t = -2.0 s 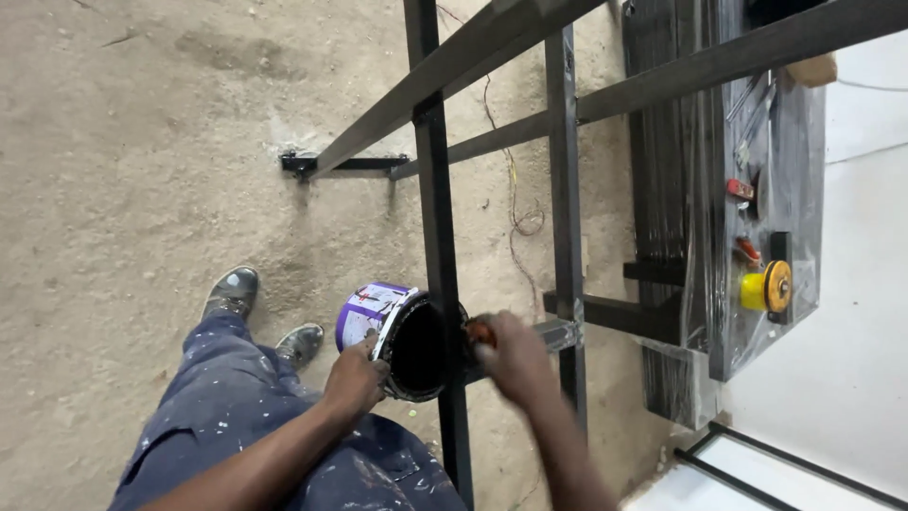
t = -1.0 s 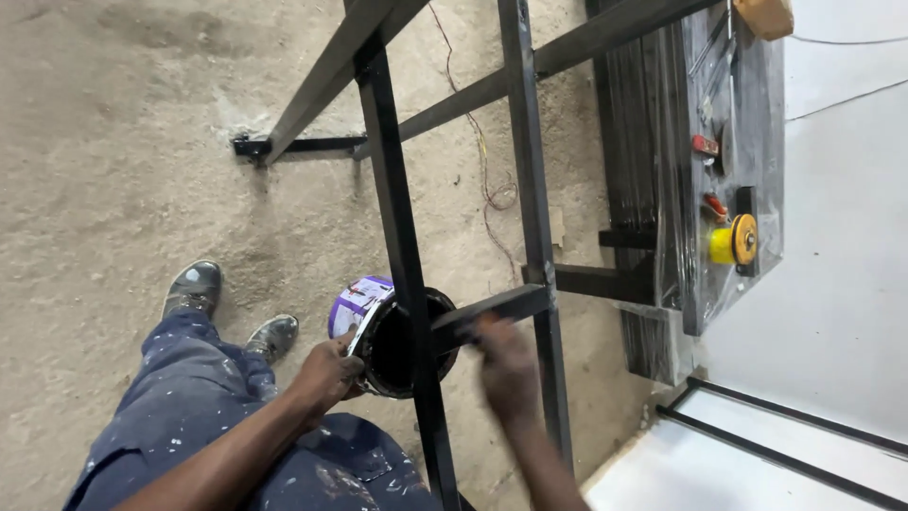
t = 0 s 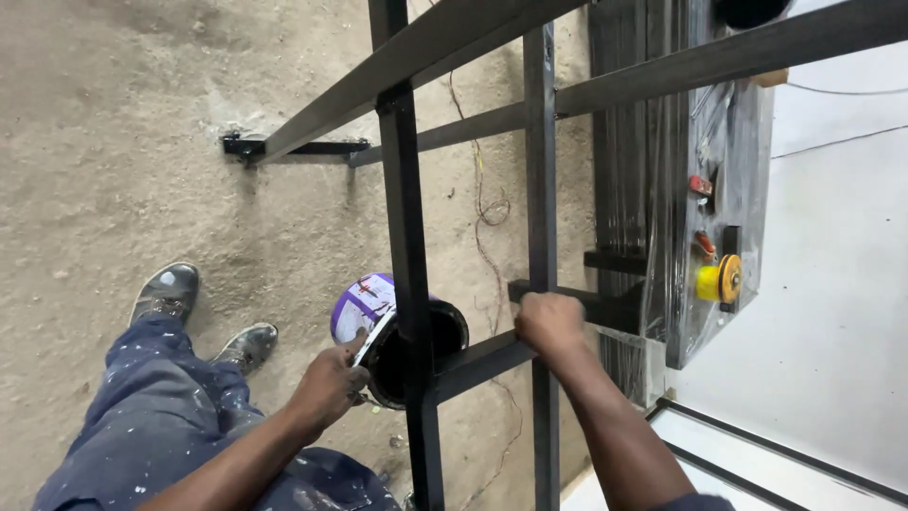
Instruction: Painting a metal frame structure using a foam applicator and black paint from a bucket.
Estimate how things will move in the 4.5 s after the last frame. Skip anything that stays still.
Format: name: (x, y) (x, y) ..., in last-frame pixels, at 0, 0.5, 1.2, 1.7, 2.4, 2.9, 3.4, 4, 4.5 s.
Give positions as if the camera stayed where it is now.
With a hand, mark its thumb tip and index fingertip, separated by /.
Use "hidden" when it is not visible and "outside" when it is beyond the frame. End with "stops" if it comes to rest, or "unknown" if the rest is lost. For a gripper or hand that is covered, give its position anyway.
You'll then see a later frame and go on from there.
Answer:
purple and white paint bucket: (389, 341) (412, 339) (382, 369) (335, 379) (150, 377) (202, 486) outside (199, 505) outside
paint-soaked orange foam applicator: (459, 359) (446, 377) (512, 353) (412, 428) (228, 483) (271, 406) (273, 424) (274, 445) hidden
left hand: (365, 376)/(375, 332) (378, 372)/(381, 335) (357, 407)/(355, 357) (294, 427)/(308, 368) (79, 444)/(109, 395) outside outside outside outside
right hand: (530, 315)/(531, 328) (453, 408)/(436, 370) (513, 357)/(511, 345) (416, 434)/(398, 421) (235, 474)/(269, 437) (266, 427)/(273, 408) (277, 408)/(282, 413) (283, 442)/(293, 409) (286, 409)/(289, 406)

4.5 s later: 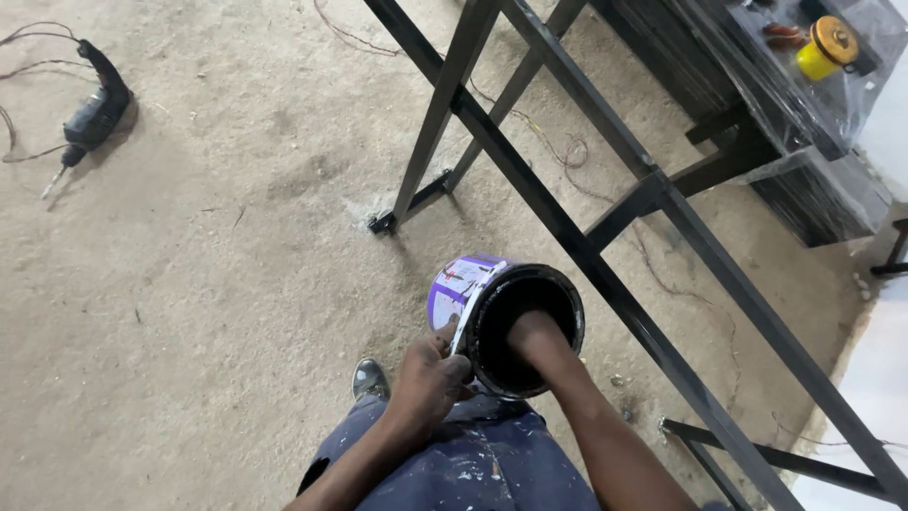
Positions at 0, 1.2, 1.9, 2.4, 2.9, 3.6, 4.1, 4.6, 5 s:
purple and white paint bucket: (502, 322) (484, 315) (483, 305) (482, 296) (505, 279) (532, 252) (547, 257) (552, 263) (554, 261)
paint-soaked orange foam applicator: hidden (499, 326) (507, 321) (491, 325) (637, 248) (642, 213) (679, 173) (692, 162) (668, 181)
left hand: (468, 372)/(492, 332) (459, 364)/(469, 308) (465, 352)/(465, 298) (463, 342)/(462, 296) (500, 312)/(492, 287) (536, 279)/(509, 261) (540, 286)/(521, 267) (546, 286)/(531, 272) (550, 283)/(535, 266)
right hand: (512, 335)/(513, 334) (506, 315)/(500, 313) (520, 310)/(499, 313) (498, 309)/(490, 313) (641, 249)/(639, 239) (645, 211)/(638, 214) (671, 176)/(680, 185) (695, 163)/(695, 155) (679, 188)/(667, 172)

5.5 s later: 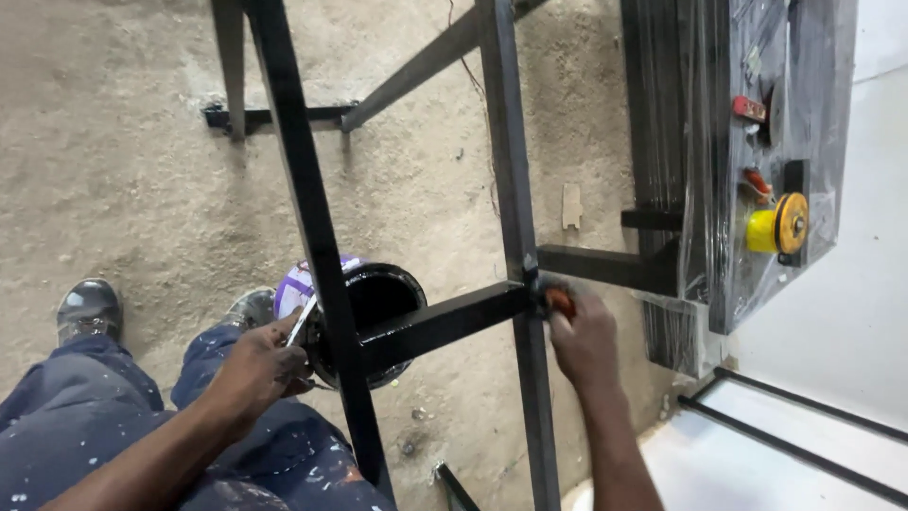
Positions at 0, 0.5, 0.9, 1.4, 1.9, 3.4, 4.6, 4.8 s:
purple and white paint bucket: (355, 319) (340, 318) (321, 312) (310, 296) (323, 298) (359, 289) (321, 301) (323, 297)
paint-soaked orange foam applicator: (550, 299) (492, 270) (442, 300) (472, 306) (499, 311) (565, 265) (383, 329) (388, 350)
left hand: (303, 357)/(325, 314) (309, 358)/(301, 313) (287, 354)/(292, 308) (275, 336)/(281, 292) (295, 336)/(326, 312) (326, 330)/(361, 300) (296, 343)/(306, 306) (296, 341)/(323, 297)
right hand: (558, 314)/(551, 294) (496, 278)/(486, 287) (457, 296)/(434, 311) (477, 275)/(483, 288) (510, 327)/(492, 315) (575, 272)/(572, 257) (388, 335)/(382, 337) (394, 381)/(387, 344)

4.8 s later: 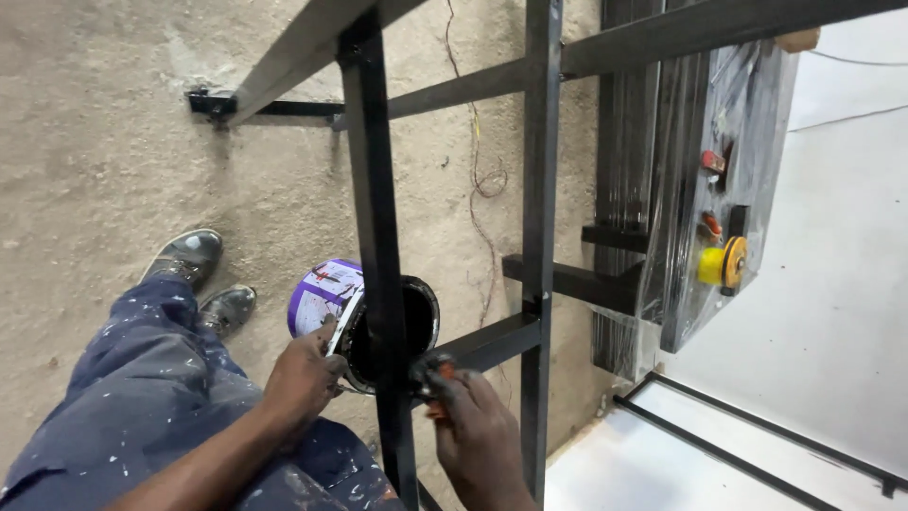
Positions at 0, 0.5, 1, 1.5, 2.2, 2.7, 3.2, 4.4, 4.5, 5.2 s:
purple and white paint bucket: (360, 324) (353, 338) (348, 353) (351, 354) (356, 354) hidden hidden (366, 345) (360, 345) (352, 365)
paint-soaked orange foam applicator: (434, 382) (471, 381) (487, 389) (420, 419) (478, 359) (509, 349) (517, 343) (400, 391) (400, 395) (422, 500)
left hand: (337, 367)/(357, 322) (332, 372)/(343, 338) (319, 391)/(329, 338) (315, 398)/(333, 355) (293, 390)/(290, 388) unknown
right hand: (440, 410)/(436, 377) (478, 391)/(467, 383) (492, 399)/(493, 388) (425, 409)/(429, 408) (471, 367)/(483, 358) (500, 364)/(508, 354) (504, 361)/(517, 349) (400, 414)/(377, 406) (409, 424)/(391, 386) (430, 503)/(405, 492)

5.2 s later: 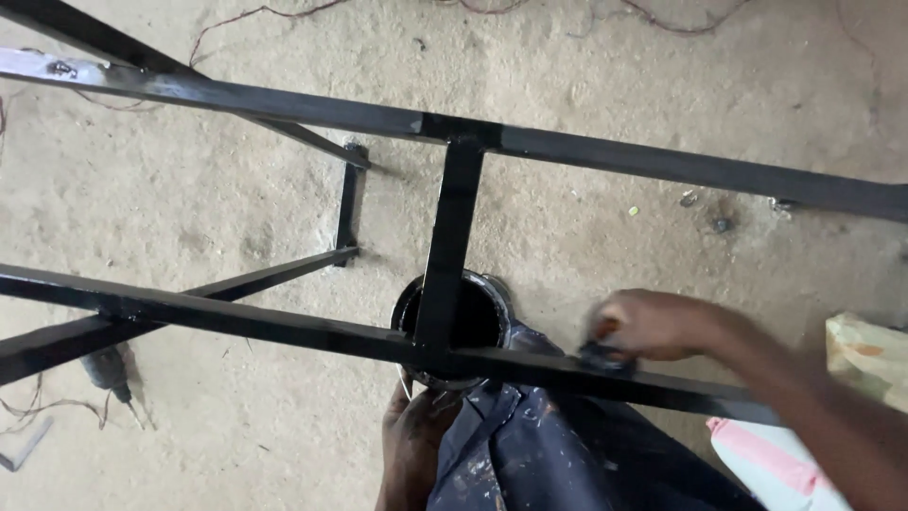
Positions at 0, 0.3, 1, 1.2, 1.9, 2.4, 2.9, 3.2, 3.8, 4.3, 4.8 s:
purple and white paint bucket: (454, 326) (456, 321) (476, 324) (479, 326) (460, 381) (422, 438) (416, 486) outside outside outside outside
paint-soaked orange foam applicator: (606, 345) (468, 332) (508, 337) (645, 355) (630, 371) (416, 434) (432, 478) (440, 478) (454, 478) outside (469, 469)
left hand: (434, 395)/(414, 356) (469, 396)/(473, 384) (473, 387)/(460, 351) (467, 389)/(461, 358) (436, 440)/(428, 394) (410, 487)/(405, 436) outside/(398, 470) outside/(398, 487) outside outside outside
right hand: (610, 344)/(587, 352) (477, 331)/(461, 332) (538, 332)/(529, 354) (647, 351)/(634, 369) (622, 381)/(629, 360) (417, 434)/(414, 415) (426, 488)/(433, 451) (488, 426)/(496, 402) (448, 473)/(462, 459) (441, 493)/(439, 494) (459, 477)/(475, 446)

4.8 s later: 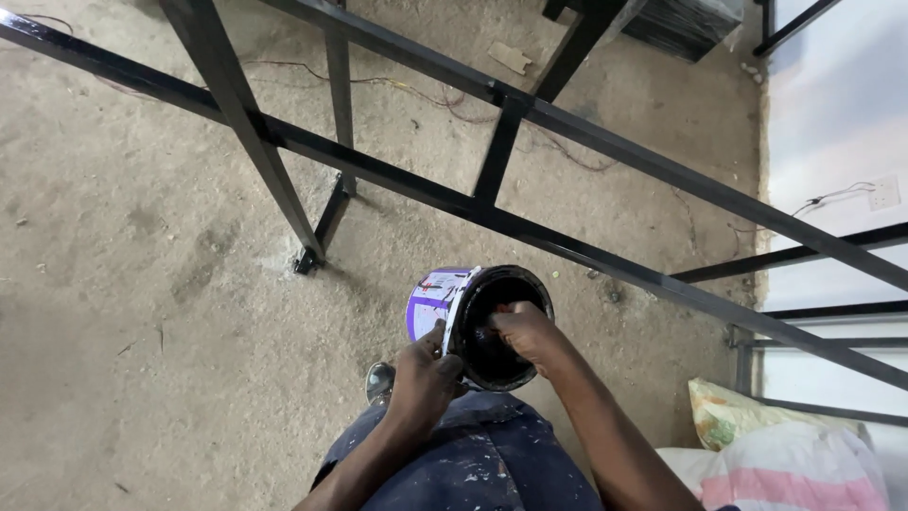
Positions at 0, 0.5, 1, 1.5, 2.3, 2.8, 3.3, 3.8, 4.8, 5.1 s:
purple and white paint bucket: (480, 325) (478, 324) (479, 326) (479, 326) (499, 334) (562, 335) (622, 347) (568, 336) (655, 349) (664, 352)
paint-soaked orange foam applicator: (490, 328) (507, 340) (506, 329) (499, 361) (524, 364) (626, 328) (775, 313) (590, 245) (709, 296) (701, 296)
left hand: (464, 362)/(476, 343) (465, 365)/(474, 346) (466, 366)/(478, 333) (458, 372)/(472, 348) (479, 374)/(472, 327) (548, 373)/(555, 350) (609, 378)/(612, 364) (564, 376)/(566, 355) (650, 385)/(647, 364) (656, 387)/(655, 372)
right hand: (488, 319)/(490, 321) (508, 315)/(500, 317) (512, 311)/(494, 316) (502, 333)/(490, 328) (518, 344)/(511, 347) (621, 321)/(617, 320) (776, 312)/(778, 305) (587, 246)/(589, 248) (707, 300)/(706, 301) (705, 308)/(694, 295)

